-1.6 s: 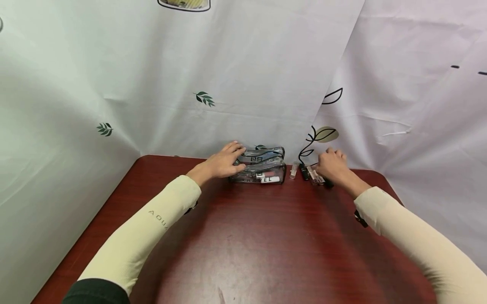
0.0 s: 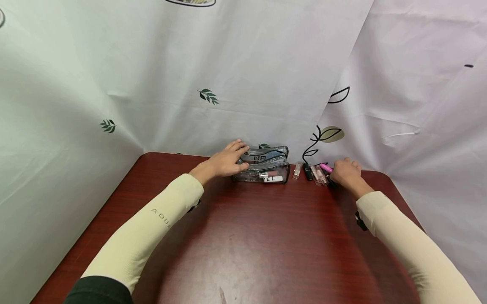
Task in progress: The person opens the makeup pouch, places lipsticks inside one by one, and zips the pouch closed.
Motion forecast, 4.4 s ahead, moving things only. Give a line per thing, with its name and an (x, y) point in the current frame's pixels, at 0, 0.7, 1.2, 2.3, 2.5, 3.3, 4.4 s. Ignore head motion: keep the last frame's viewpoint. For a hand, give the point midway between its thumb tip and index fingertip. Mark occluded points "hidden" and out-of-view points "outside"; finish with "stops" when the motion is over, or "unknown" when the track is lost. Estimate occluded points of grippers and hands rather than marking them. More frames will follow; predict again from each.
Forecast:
bright pink lipstick tube: (327, 168) (331, 161) (326, 152) (294, 148) (288, 148) (269, 148) hidden
right hand: (337, 176) (341, 168) (335, 158) (301, 152) (295, 151) (275, 150) (264, 153)

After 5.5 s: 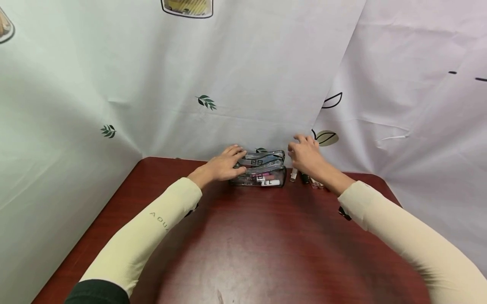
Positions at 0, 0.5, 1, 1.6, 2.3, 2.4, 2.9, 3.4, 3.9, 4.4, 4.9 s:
black lipstick tube: (328, 185) (328, 185) (328, 185) (328, 185) (326, 182) (326, 181) (326, 181) (327, 171) (322, 162) (311, 154) (295, 150)
right hand: (287, 153) (305, 156) (321, 163) (326, 176) (332, 187) (332, 189) (334, 189) (337, 180) (331, 168) (319, 158) (302, 152)

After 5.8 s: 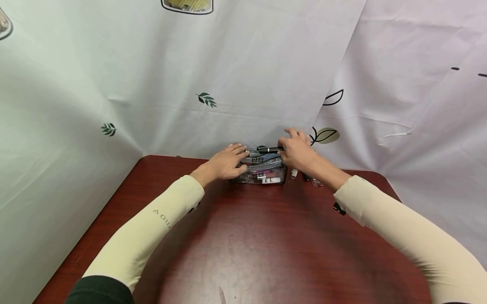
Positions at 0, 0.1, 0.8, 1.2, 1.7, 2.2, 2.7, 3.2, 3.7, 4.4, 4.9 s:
right hand: (276, 150) (274, 151) (269, 155) (273, 154) (281, 154) (296, 155) (307, 160) (315, 172) (321, 178) (329, 181) (327, 181)

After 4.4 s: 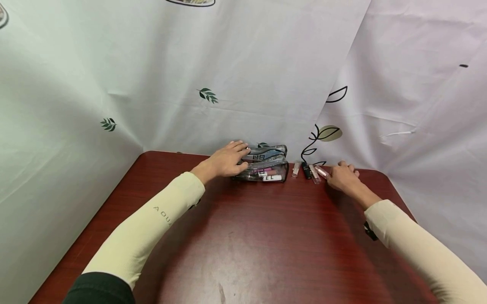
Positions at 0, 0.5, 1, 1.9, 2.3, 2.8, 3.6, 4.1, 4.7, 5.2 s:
rose gold lip gloss tube: (323, 173) (323, 173) (325, 168) (308, 152) (297, 147) (276, 147) (257, 150) (264, 173) stops
right hand: (330, 180) (328, 179) (333, 175) (313, 156) (302, 150) (283, 150) (262, 154) (260, 154) (269, 152) (282, 150)

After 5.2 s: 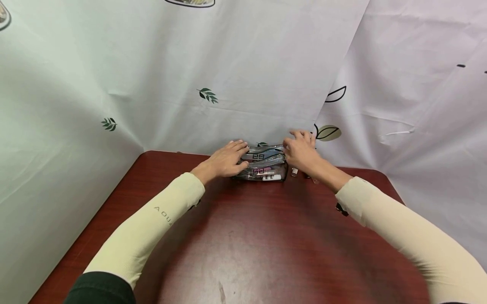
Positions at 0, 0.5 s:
right hand: (282, 150) (298, 150)

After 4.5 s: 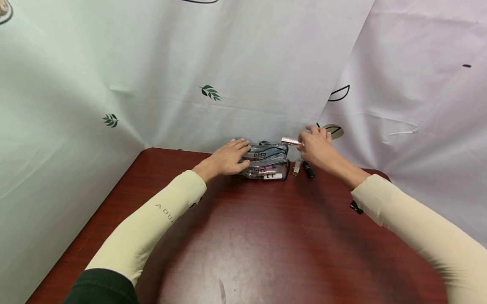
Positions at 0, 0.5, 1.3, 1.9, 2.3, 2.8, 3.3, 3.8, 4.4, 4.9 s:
pink lip gloss tube with metallic cap: (291, 142) (274, 142) (263, 167) hidden hidden hidden hidden hidden hidden hidden
right hand: (296, 146) (279, 146) (263, 149) (272, 148) (282, 148) (298, 154) (307, 163) (313, 172) (315, 176) (317, 170)

